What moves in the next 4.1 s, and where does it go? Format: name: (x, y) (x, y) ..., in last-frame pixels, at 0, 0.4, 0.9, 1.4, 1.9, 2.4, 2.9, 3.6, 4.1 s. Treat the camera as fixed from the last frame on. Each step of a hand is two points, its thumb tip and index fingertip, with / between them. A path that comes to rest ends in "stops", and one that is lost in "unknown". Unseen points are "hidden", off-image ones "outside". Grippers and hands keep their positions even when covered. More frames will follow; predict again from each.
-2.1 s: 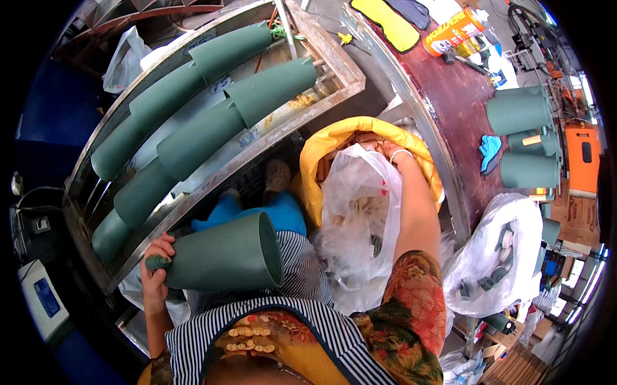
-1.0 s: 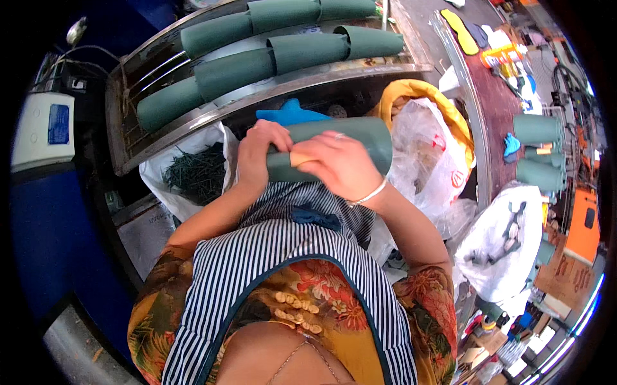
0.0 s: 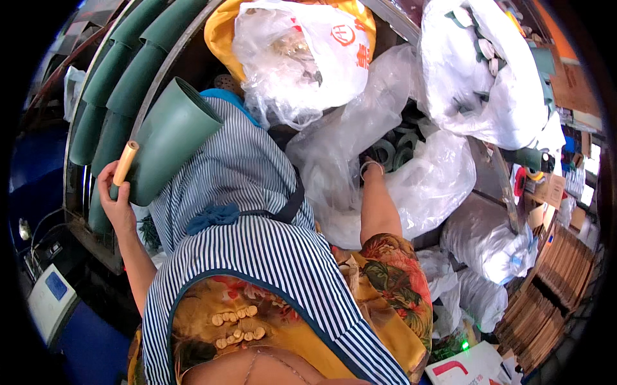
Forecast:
green plastic jug body: (172, 140) (156, 137) (106, 197) (117, 203) (123, 182) (102, 209) (120, 167) (146, 153) (140, 136)
wooden handle: (125, 163) (111, 151) (88, 211) (92, 161) (94, 153) (75, 180) (87, 157) (149, 187) (113, 170)
round green base cap: hidden (376, 156) (137, 133) (131, 163) (156, 119) (122, 156) (149, 101) hidden hidden
left hand: (128, 178)/(114, 162) (109, 174)/(104, 166) (87, 235)/(83, 219) (80, 183)/(92, 175) (84, 177)/(92, 177) (66, 207)/(74, 192) (89, 178)/(92, 174) (131, 202)/(125, 195) (119, 176)/(124, 170)
right hand: (371, 155)/(374, 162) (375, 147)/(390, 140) (150, 165)/(143, 111) (166, 234)/(135, 182) (186, 173)/(159, 120) (152, 218)/(121, 148) (154, 127)/(145, 119) (241, 55)/(240, 52) (471, 83)/(471, 90)

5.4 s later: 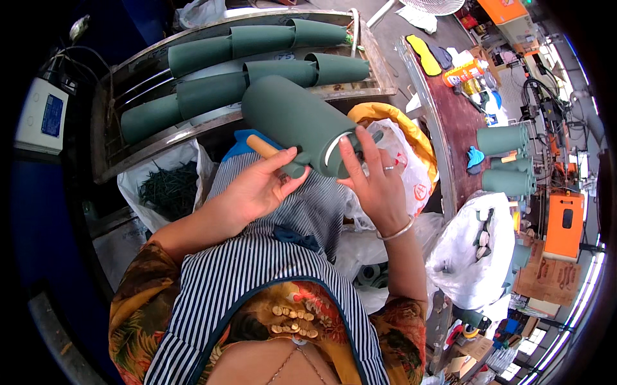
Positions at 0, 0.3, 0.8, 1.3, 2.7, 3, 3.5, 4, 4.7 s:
green plastic jug body: (297, 123) (287, 111) (265, 75) (464, 117) (472, 131) stops
wooden handle: (264, 149) (252, 139) (245, 138) (439, 148) hidden hidden hidden hidden hidden
green and white jug lid: (345, 154) (332, 133) hidden hidden hidden hidden hidden hidden hidden
clear plastic food bag: (393, 164) (393, 164) (393, 164) (393, 164) (385, 171) (383, 169) (380, 172) stops
left hand: (289, 147)/(299, 150) (281, 139)/(284, 138) (281, 149)/(270, 143) (387, 147)/(389, 130) (366, 162)/(366, 155) (358, 145)/(355, 146) (365, 146)/(361, 148) stops
right hand: (346, 175)/(341, 141) (320, 166)/(364, 123) (340, 136)/(312, 140) (464, 162)/(458, 157) (378, 173)/(380, 174) (393, 177)/(395, 174) (386, 178)/(387, 177) (389, 180)/(388, 177) (398, 195)/(395, 190)

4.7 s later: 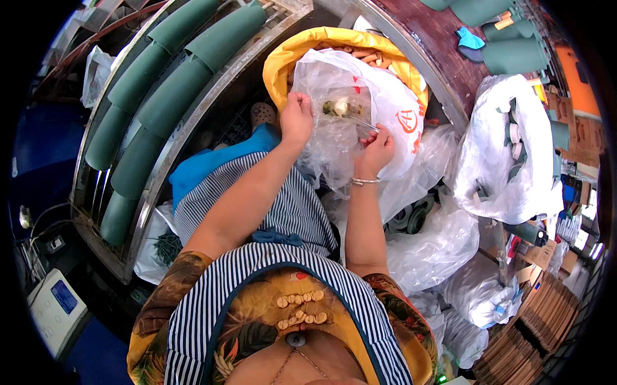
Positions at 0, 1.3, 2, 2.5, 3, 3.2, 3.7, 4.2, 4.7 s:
metal spoon: (355, 118) (480, 192) (408, 152) (345, 118) (346, 115) (348, 116) (348, 117) (346, 111) (343, 110)
left hand: (307, 98)/(306, 102) (297, 104)/(298, 109) (299, 104)/(301, 108) stops
right hand: (383, 129)/(377, 124) (520, 151)/(521, 160) (478, 123)/(461, 125) (340, 132)/(343, 121) (353, 121)/(353, 116) (357, 122)/(357, 117) (359, 122)/(356, 120) (356, 116)/(355, 112) (352, 112)/(347, 109)

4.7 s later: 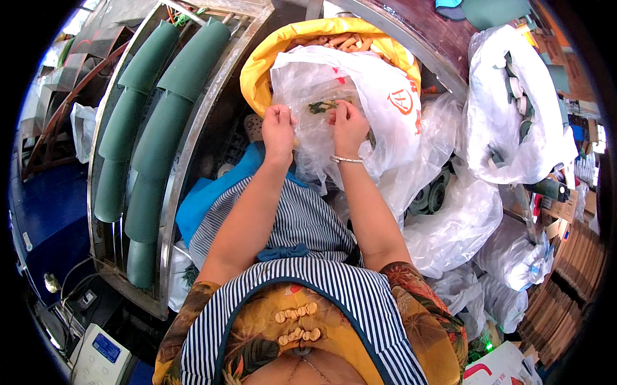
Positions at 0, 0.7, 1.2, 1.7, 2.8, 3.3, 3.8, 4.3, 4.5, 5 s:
metal spoon: (333, 105) (355, 111) (438, 271) (508, 316) hidden hidden hidden hidden hidden hidden
clear plastic food bag: (318, 120) (327, 122) (330, 120) (328, 121) (345, 91) stops
green plastic jug body: hidden hidden hidden hidden hidden (237, 341) (252, 307) (268, 311) (241, 315) (211, 320)
left hand: (286, 107)/(289, 111) (281, 109)/(285, 112) (283, 111)/(286, 114) (281, 107)/(285, 111) (202, 199)/(230, 175) (214, 317)/(210, 312) (264, 303)/(265, 306) (282, 334)/(280, 325) (240, 336)/(242, 326) (188, 288)/(197, 281)
right hand: (342, 105)/(337, 103) (398, 116)/(387, 114) (557, 154)/(539, 183) (584, 184)/(569, 221) (283, 220)/(240, 192) (199, 240)/(199, 232) (216, 264)/(201, 263) (234, 300)/(221, 301) (248, 324)/(229, 334) (236, 318)/(220, 324)

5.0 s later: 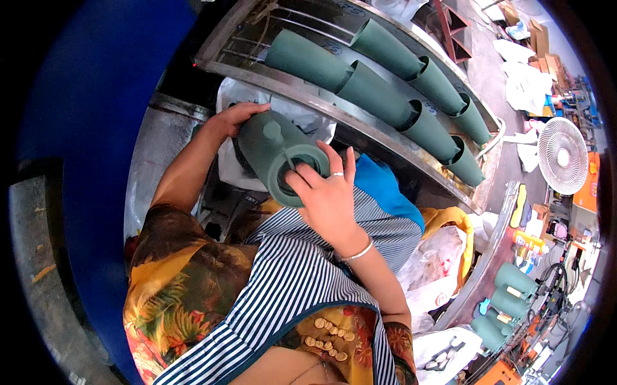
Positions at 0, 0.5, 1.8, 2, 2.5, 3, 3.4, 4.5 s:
green plastic jug body: (278, 154) (277, 152) (327, 24) (324, 23) (338, 21) (329, 22) stops
green plastic jug body: (466, 165) (466, 165) (466, 165) (466, 165) (452, 171) (492, 201) (485, 196) (462, 195)
left hand: (269, 105)/(273, 118) (256, 98)/(271, 115) (317, 14)/(318, 1) (314, 19)/(317, 4) (332, 17)/(340, 0) (394, 96)/(410, 87) (489, 176)/(492, 162) (473, 194)/(482, 191)
right hand: (298, 196)/(292, 175) (302, 189)/(290, 170) (412, 181)/(417, 172) (438, 179)/(447, 172) (477, 181)/(476, 183) (497, 201)/(500, 205) (468, 189)/(473, 191) (478, 291)/(478, 299)

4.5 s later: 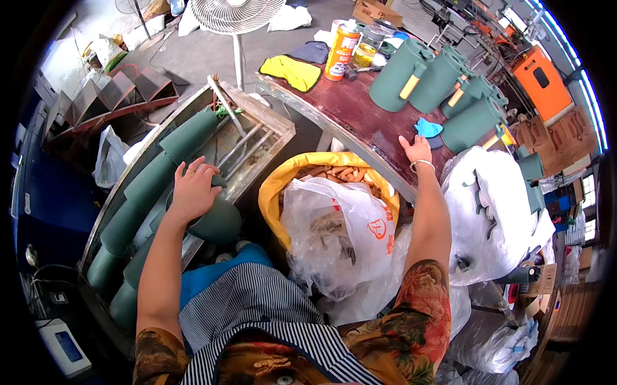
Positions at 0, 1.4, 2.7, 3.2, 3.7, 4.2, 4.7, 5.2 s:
green plastic jug body: (210, 214) (124, 279) (154, 270) (150, 297) (185, 267) (203, 271) (200, 276) (204, 284)
blue and dark cloth: (429, 132) (117, 255) (182, 314) (207, 294) (414, 131) (411, 138) stops
left hand: (215, 190)/(215, 174) (135, 302)/(122, 305) (130, 310)/(137, 292) (136, 365)/(117, 348) (144, 304)/(138, 286) (157, 288)/(159, 283) (157, 297)/(158, 292) (163, 321)/(176, 301)
right hand: (397, 137)/(413, 132) (128, 248)/(114, 229) (170, 276)/(152, 276) (195, 261)/(189, 260) (397, 132)/(406, 136) (361, 175)/(365, 172) (352, 173)/(352, 171) (257, 269)/(252, 253)

